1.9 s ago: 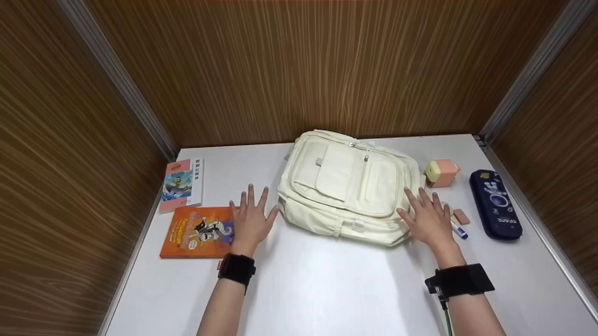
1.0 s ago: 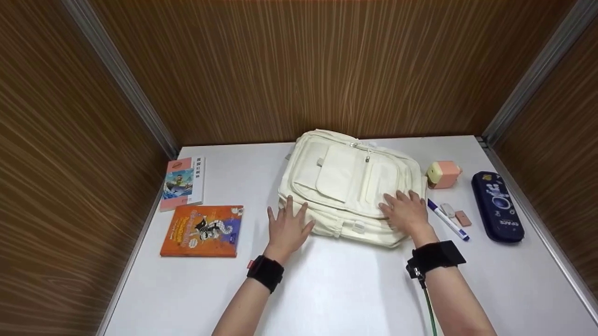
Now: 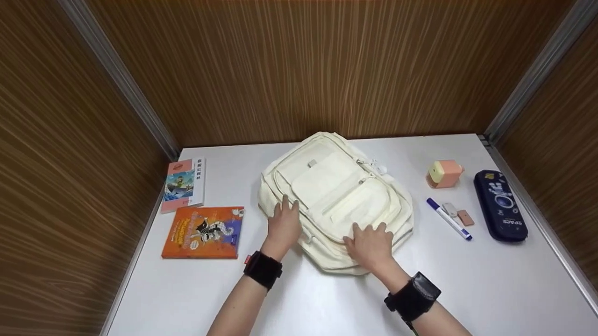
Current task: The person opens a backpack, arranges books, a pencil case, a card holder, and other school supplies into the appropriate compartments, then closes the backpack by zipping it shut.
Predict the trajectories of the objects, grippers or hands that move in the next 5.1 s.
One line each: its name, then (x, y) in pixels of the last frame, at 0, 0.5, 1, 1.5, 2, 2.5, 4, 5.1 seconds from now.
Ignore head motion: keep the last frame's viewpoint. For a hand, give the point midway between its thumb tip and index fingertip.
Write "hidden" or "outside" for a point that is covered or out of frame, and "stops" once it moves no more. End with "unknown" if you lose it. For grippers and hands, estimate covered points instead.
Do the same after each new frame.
cream backpack: (335, 202) (328, 202) (325, 201) (327, 201) (328, 201) (327, 201) (324, 192) (326, 193)
left hand: (302, 209) (325, 230) (324, 226) (316, 218) (311, 216) (319, 219) unknown
right hand: (354, 228) (348, 229) (367, 208) (362, 219) (359, 226) (357, 224) (391, 190) (394, 194)

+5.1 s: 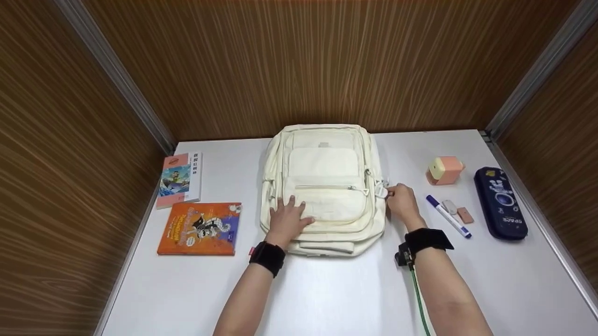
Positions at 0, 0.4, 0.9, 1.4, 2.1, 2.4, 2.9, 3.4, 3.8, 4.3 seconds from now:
right hand: (393, 190) (391, 182) (393, 190) (392, 187) (393, 206) (394, 219) (393, 225) (393, 232) (392, 233) (386, 235)

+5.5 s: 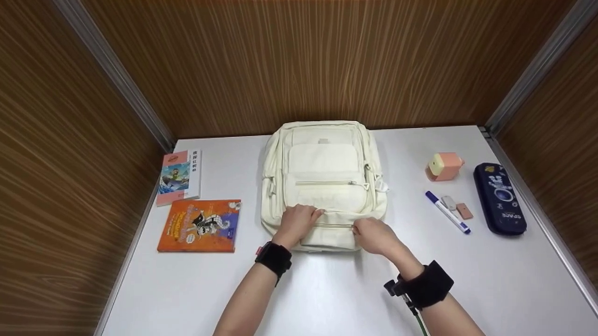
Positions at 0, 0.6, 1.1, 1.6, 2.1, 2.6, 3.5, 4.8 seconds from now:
left hand: (326, 212) (325, 214) (326, 211) (341, 223) (340, 229) (336, 230) (316, 229) (303, 232)
right hand: (363, 231) (341, 229) (340, 235) (336, 237) (345, 222) (347, 218) (355, 219) (331, 219)

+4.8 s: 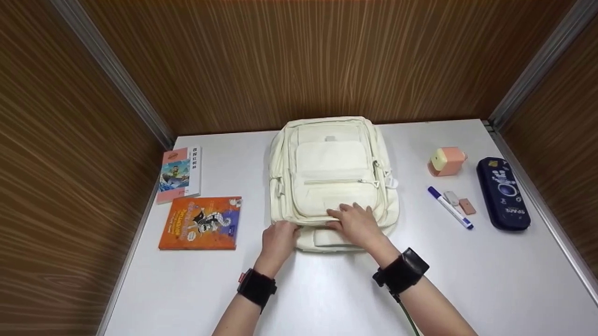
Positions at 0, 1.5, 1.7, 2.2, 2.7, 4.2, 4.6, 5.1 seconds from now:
left hand: (304, 229) (275, 218) (274, 216) (274, 206) (270, 195) (319, 210) (320, 220) (313, 215)

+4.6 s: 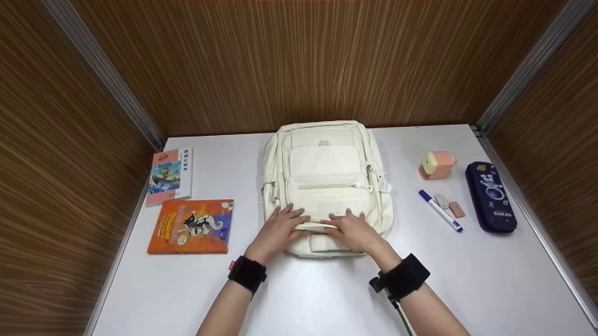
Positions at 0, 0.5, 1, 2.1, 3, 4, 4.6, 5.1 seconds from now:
cream backpack: (327, 189) (325, 190) (322, 195) (318, 196) stops
orange book: (192, 226) (192, 226) (192, 226) (192, 226) (192, 226) (199, 228) (221, 219) (222, 219)
left hand: (313, 223) (307, 218) (296, 201) (279, 198) (294, 230) (236, 235) (233, 244) (217, 226)
right hand: (328, 224) (335, 222) (356, 213) (363, 168) (365, 158) (359, 163) stops

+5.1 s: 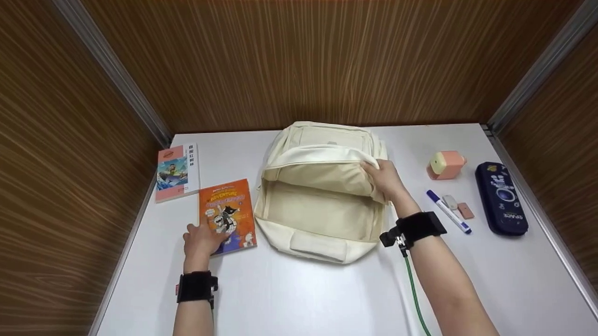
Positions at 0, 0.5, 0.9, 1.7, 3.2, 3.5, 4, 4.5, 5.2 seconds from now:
orange book: (227, 217) (227, 217) (227, 218) (228, 202) (257, 176) (283, 188) (300, 222) (305, 206) (314, 193)
left hand: (223, 223) (214, 231) (222, 238) (218, 214) (228, 182) (252, 185) (274, 206) (283, 203) (298, 198)
right hand: (368, 166) (367, 167) (366, 167) (367, 168) (367, 156) stops

